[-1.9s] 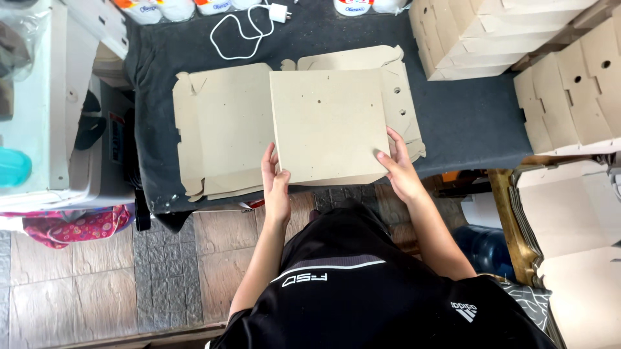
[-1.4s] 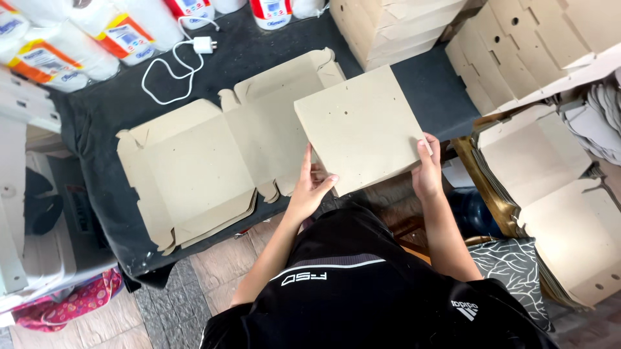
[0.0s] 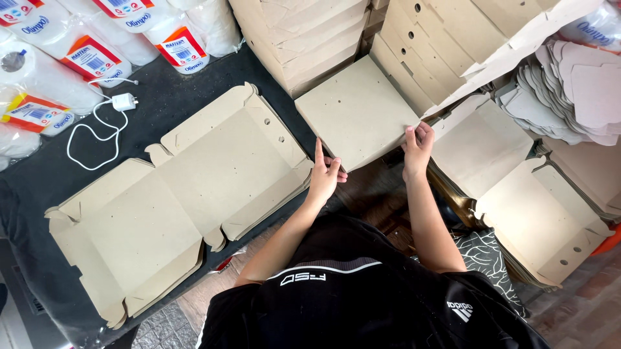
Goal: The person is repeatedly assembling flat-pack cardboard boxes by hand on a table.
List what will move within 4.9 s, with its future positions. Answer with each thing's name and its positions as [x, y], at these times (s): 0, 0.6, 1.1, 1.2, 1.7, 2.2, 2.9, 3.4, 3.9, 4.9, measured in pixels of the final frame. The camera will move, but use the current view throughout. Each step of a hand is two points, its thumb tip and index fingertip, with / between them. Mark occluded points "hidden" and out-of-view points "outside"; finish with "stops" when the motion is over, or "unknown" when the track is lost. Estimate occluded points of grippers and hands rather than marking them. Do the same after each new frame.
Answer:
brown cardboard pizza box blank: [184, 199] [184, 199] [191, 193] [191, 191] [198, 186] [198, 182] [200, 184] [198, 186] stops
left hand: [336, 159]/[316, 141] [322, 187]/[319, 176] [279, 204]/[273, 185] [276, 204]/[270, 187] [264, 188]/[264, 186] [253, 197]/[253, 192] [263, 184]/[264, 182] [265, 189]/[266, 187] [246, 189]/[248, 185] [249, 170]/[254, 170]
right hand: [411, 125]/[420, 123] [407, 139]/[419, 131] [374, 155]/[383, 147] [362, 164]/[371, 156] [312, 204]/[317, 193] [294, 188]/[304, 175] [301, 177]/[303, 173] [301, 175]/[301, 169] [303, 174]/[302, 168] [266, 204]/[244, 179]

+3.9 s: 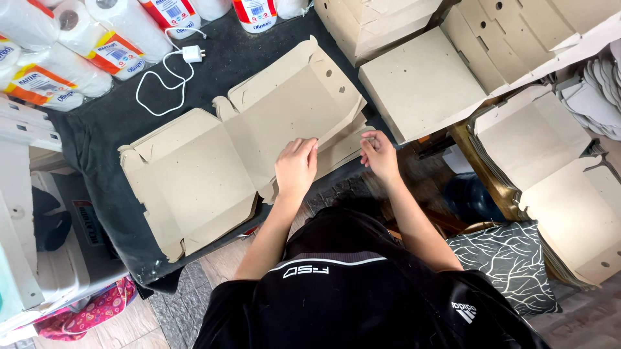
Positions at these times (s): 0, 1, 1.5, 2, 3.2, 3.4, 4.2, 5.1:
brown cardboard pizza box blank: [247, 150] [248, 150] [250, 152] [250, 154] [251, 160] [250, 159] [250, 171] [252, 171]
left hand: [314, 147]/[316, 143] [322, 127]/[323, 129] [317, 133]/[320, 138] [320, 139]/[321, 149] [327, 172]/[319, 169] [321, 186]/[311, 192] [325, 203]/[320, 204] [321, 194]/[310, 201]
right hand: [364, 141]/[363, 136] [339, 160]/[323, 133] [332, 155]/[329, 139] [329, 149]/[340, 149] [326, 95]/[320, 91] [311, 68]/[303, 61] [255, 76]/[254, 82] [274, 93]/[261, 88]

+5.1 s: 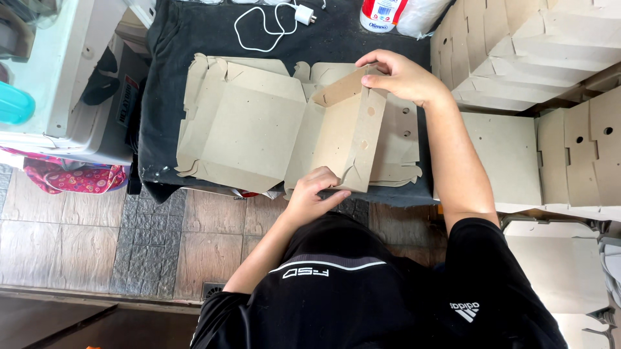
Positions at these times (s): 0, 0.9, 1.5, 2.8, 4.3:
brown cardboard pizza box blank: [303, 134] [301, 117] [298, 120] [281, 104] [306, 100]
left hand: [349, 192]/[334, 192] [305, 167]/[304, 157] [309, 192]/[309, 190] [285, 137]/[285, 157] [261, 127]/[259, 109]
right hand: [364, 80]/[355, 69] [389, 96]/[389, 82] [398, 117]/[412, 97] [380, 144]/[382, 131] [394, 103]/[392, 90]

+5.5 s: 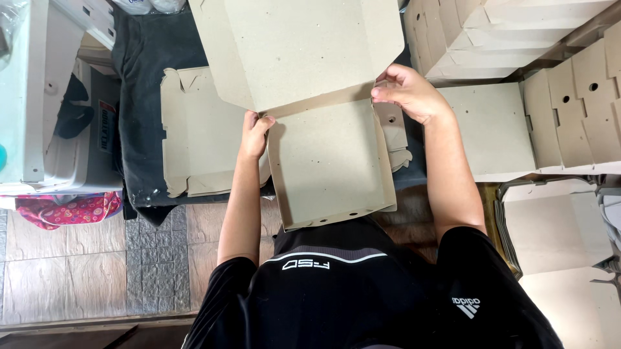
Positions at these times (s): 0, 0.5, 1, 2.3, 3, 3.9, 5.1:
brown cardboard pizza box blank: [316, 105] [316, 105] [317, 107] [312, 107] [282, 118] [306, 148] [311, 156]
left hand: [269, 125]/[273, 112] [268, 129]/[269, 111] [269, 124]/[269, 107] [261, 105]/[240, 75] [251, 90]/[242, 49] [312, 135]/[322, 98] [326, 144]/[340, 115]
right hand: [372, 94]/[373, 82] [373, 112]/[369, 90] [372, 114]/[370, 94] [370, 98]/[368, 84] [326, 120]/[342, 117] [425, 124]/[418, 112] [395, 119]/[415, 89]

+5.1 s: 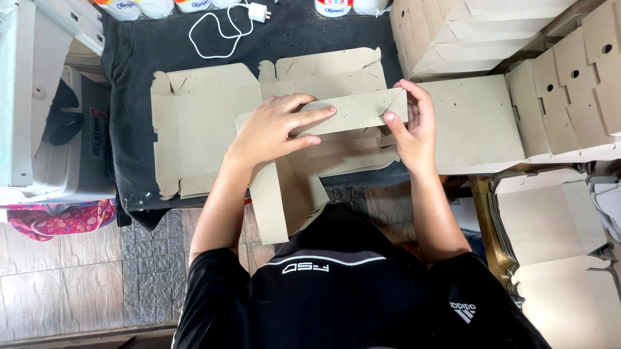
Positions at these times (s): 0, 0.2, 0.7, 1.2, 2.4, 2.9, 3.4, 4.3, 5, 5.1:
brown cardboard pizza box blank: [305, 151] [305, 152] [297, 146] [294, 135] [274, 117] [279, 116] [277, 115] [279, 118] [288, 105] [290, 108]
left hand: [320, 139]/[332, 109] [319, 139]/[332, 109] [305, 135]/[311, 99] [272, 129]/[267, 91] [218, 88]/[221, 63] [218, 86]/[223, 82] [206, 81]/[173, 57] [227, 90]/[202, 64] [235, 94]/[214, 49] [242, 101]/[230, 63]
right hand: [386, 111]/[404, 81] [378, 112]/[402, 81] [419, 103]/[412, 77] [394, 106]/[385, 96] [362, 65]/[364, 36] [334, 57]/[328, 27] [332, 52]/[325, 21] [333, 66]/[330, 28] [356, 83]/[337, 36] [353, 92]/[340, 48]

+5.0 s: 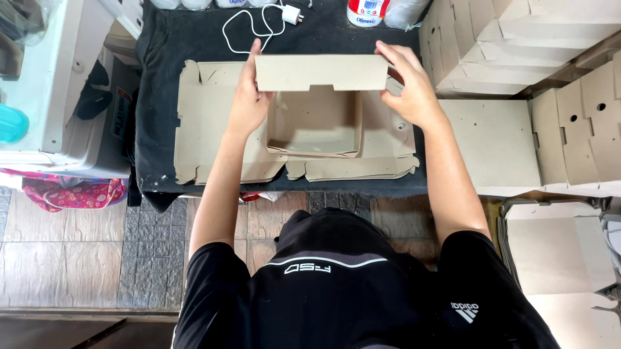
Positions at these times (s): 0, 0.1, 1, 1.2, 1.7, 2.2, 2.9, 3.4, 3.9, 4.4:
brown cardboard pizza box blank: [317, 105] [319, 108] [317, 105] [317, 86] [313, 105] [314, 106] [315, 109] [313, 110] [312, 122] [350, 140]
left hand: [267, 89]/[254, 43] [272, 96]/[267, 58] [268, 93]/[263, 58] [258, 54]/[263, 21] [257, 96]/[263, 66] [251, 137]/[269, 106] [274, 138]/[261, 121] [276, 151]/[267, 136] [260, 158]/[253, 141] [278, 150]/[270, 136]
right hand: [387, 91]/[376, 43] [383, 99]/[377, 54] [369, 106]/[391, 66] [384, 73]/[401, 36] [363, 117]/[375, 76] [348, 159]/[362, 116] [364, 132]/[371, 122] [348, 148]/[362, 135] [350, 167]/[360, 147] [350, 209]/[364, 180]

